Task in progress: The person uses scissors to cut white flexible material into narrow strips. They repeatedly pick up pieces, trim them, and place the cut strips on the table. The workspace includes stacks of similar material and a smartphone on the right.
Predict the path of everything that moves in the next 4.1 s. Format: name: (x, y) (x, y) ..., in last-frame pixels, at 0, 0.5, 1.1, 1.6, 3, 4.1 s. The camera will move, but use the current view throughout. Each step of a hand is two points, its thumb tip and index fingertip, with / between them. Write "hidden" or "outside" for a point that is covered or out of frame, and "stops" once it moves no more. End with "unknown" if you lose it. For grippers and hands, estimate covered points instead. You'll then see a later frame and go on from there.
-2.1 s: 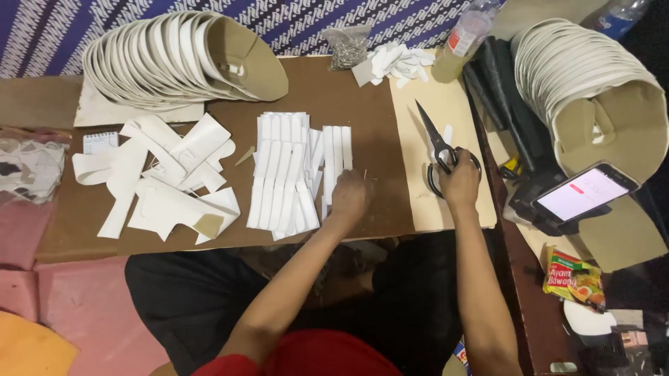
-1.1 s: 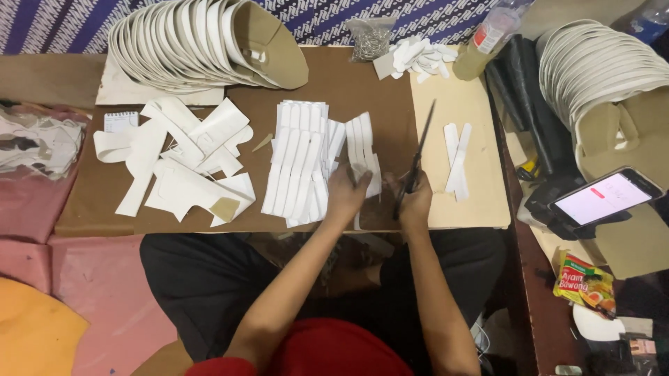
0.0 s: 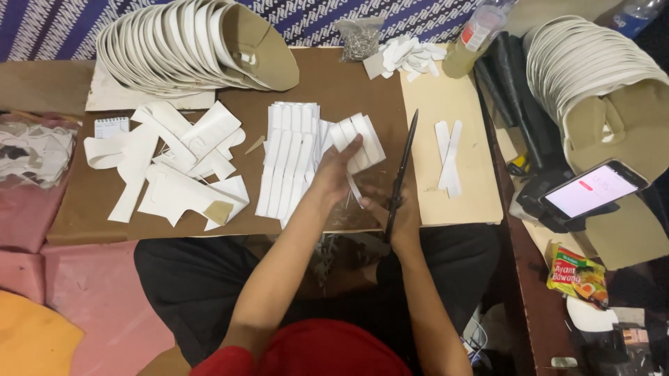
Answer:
large black scissors: (399, 183) (383, 185) (356, 236) (360, 158) (415, 219) (417, 224)
white sheet marked with strip outlines: (358, 143) (343, 137) (322, 105) (327, 123) (356, 180) (365, 183)
thin white offcut: (355, 191) (351, 193) (346, 246) hidden hidden hidden
left hand: (363, 138)/(363, 137) (356, 130)/(350, 132) (338, 114)/(318, 90) (338, 123)/(323, 107) (357, 184)/(350, 158) (348, 180)/(352, 169)
right hand: (350, 191)/(371, 179) (354, 206)/(366, 207) (352, 254)/(358, 245) (350, 176)/(369, 170) (372, 233)/(396, 234) (373, 239)/(397, 239)

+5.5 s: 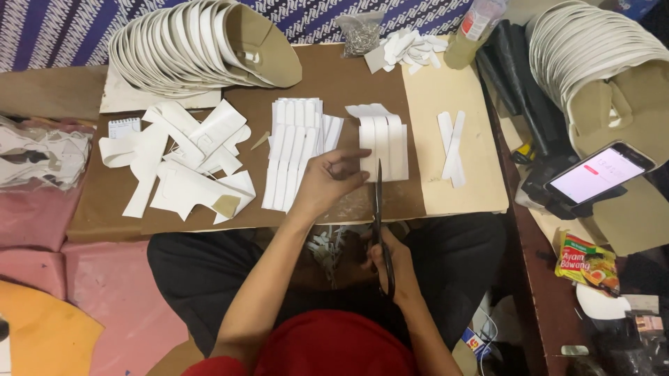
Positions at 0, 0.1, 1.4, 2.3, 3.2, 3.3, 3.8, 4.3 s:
white sheet marked with strip outlines: (382, 144) (384, 147) (384, 151) (384, 151) (379, 160) (379, 161) (382, 168) (372, 150)
left hand: (370, 180)/(370, 154) (371, 184)/(370, 159) (368, 185)/(367, 161) (369, 183)/(368, 158) (365, 188)/(360, 156) (366, 188)/(362, 156) (366, 194)/(363, 161) (364, 175)/(358, 147)
right hand: (374, 245)/(363, 251) (378, 242)/(362, 243) (387, 241)/(366, 250) (387, 239)/(367, 251) (380, 241)/(363, 255) (379, 237)/(365, 259) (376, 232)/(366, 252) (372, 236)/(366, 259)

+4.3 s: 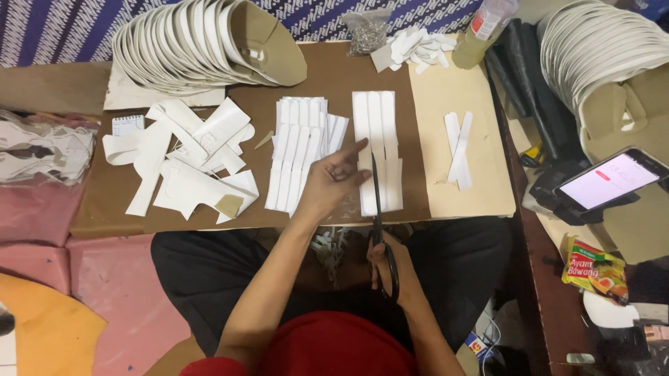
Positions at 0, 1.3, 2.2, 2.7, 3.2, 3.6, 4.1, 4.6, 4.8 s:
large black scissors: (378, 222) (379, 218) (380, 209) (378, 201) (374, 191) (372, 177) (376, 196) stops
white sheet marked with strip outlines: (377, 153) (376, 151) (382, 162) (383, 166) (377, 157) (371, 152) (366, 156) stops
long narrow white strip: hidden hidden hidden hidden (364, 185) (362, 172) (359, 155) (356, 170) (357, 171)
left hand: (369, 177)/(364, 148) (368, 179)/(363, 146) (371, 187)/(363, 156) (371, 176)/(365, 147) (368, 172)/(362, 142) (362, 155)/(358, 131) (364, 154)/(364, 155) (366, 163)/(364, 171) (367, 164)/(366, 172)
right hand: (377, 240)/(370, 262) (382, 237)/(368, 256) (377, 219)/(368, 244) (380, 212)/(363, 234) (372, 194)/(365, 223) (361, 175)/(364, 206) (378, 221)/(361, 207) stops

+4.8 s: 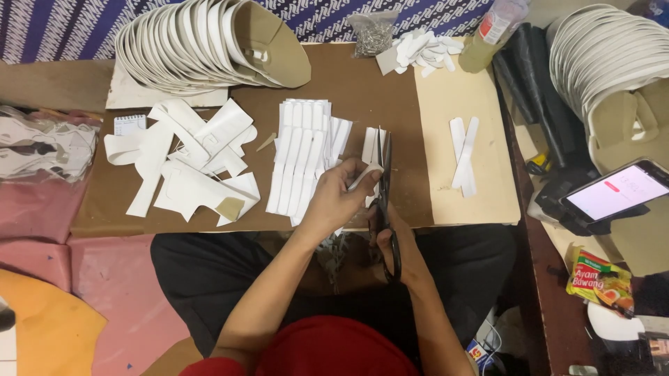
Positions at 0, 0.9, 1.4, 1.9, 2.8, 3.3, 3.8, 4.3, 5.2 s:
large black scissors: (384, 205) (385, 217) (389, 218) (392, 212) (381, 219) (381, 226) stops
long narrow white strip: (362, 178) (352, 180) (355, 178) (371, 154) (354, 146) (361, 149) (364, 132) (363, 134) (367, 160)
left hand: (372, 171)/(371, 178) (372, 186)/(369, 189) (372, 198)/(370, 196) (379, 173)/(360, 142) (367, 176)/(354, 140) (369, 178)/(367, 139) (371, 177)/(365, 133) (370, 177)/(365, 133) (371, 177)/(371, 137)
right hand: (386, 233)/(363, 220) (393, 244)/(371, 241) (389, 243)/(376, 249) (403, 234)/(369, 247) (390, 242)/(363, 246) (389, 259)/(373, 264) (392, 256)/(364, 254) (388, 259)/(373, 267) (391, 254)/(364, 258)

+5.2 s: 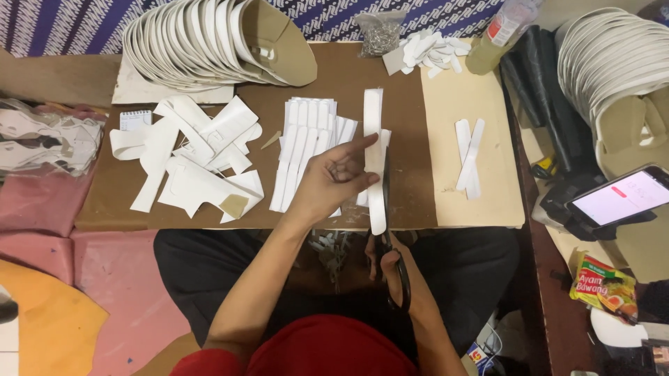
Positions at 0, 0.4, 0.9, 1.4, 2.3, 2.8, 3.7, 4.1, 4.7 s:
long narrow white strip: (373, 161) (374, 167) (379, 180) (376, 185) (384, 214) (373, 201) (376, 187) (378, 186) (363, 187)
left hand: (376, 178)/(377, 138) (378, 186)/(379, 142) (383, 197)/(381, 142) (377, 192)/(372, 143) (386, 203)/(385, 155) (377, 183)/(372, 142) (382, 180)/(382, 195) (382, 182)/(384, 196) (381, 186)/(383, 198)
right hand: (395, 256)/(367, 260) (391, 256)/(365, 249) (391, 254)/(366, 250) (388, 249)/(371, 266) (392, 246)/(378, 203) (385, 257)/(372, 257) (392, 262)/(367, 250) (399, 264)/(365, 255) (407, 265)/(373, 261)

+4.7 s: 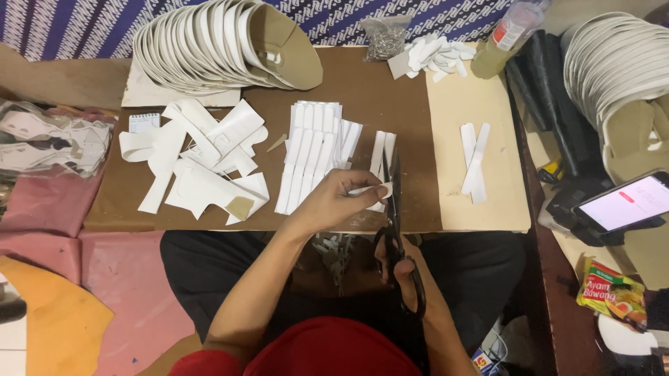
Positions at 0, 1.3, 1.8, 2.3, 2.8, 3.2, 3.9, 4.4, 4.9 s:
large black scissors: (393, 225) (415, 177) (415, 180) (415, 180) (415, 180) (415, 180) (415, 180) (413, 176) (425, 180)
white sheet marked with strip outlines: (382, 167) (382, 167) (382, 167) (382, 167) (382, 167) (382, 167) (386, 167) (380, 170) (361, 152)
long narrow white strip: (368, 190) (382, 190) (431, 167) (444, 160) (449, 165) (453, 163) (446, 155) (448, 165) (448, 165)
narrow white strip with rounded ends: (477, 159) (477, 159) (483, 145) (464, 142) (464, 149) (486, 155) (487, 168) stops
narrow white strip with rounded ends: (474, 163) (474, 163) (472, 143) (461, 144) (460, 151) (483, 157) (487, 170) stops
left hand: (386, 189)/(388, 201) (386, 170)/(388, 174) (434, 147)/(426, 149) (446, 141)/(440, 144) (447, 146)/(436, 146) (454, 147)/(439, 147) (390, 146)/(383, 145) (387, 179)/(371, 172) (359, 158)/(359, 141)
right hand: (412, 268)/(378, 264) (410, 196)/(429, 184) (470, 153)/(490, 149) (451, 150)/(465, 142) (456, 166)/(471, 153) (470, 160)/(491, 154) (439, 167)/(454, 158) (412, 204)/(430, 196) (406, 209)/(416, 197)

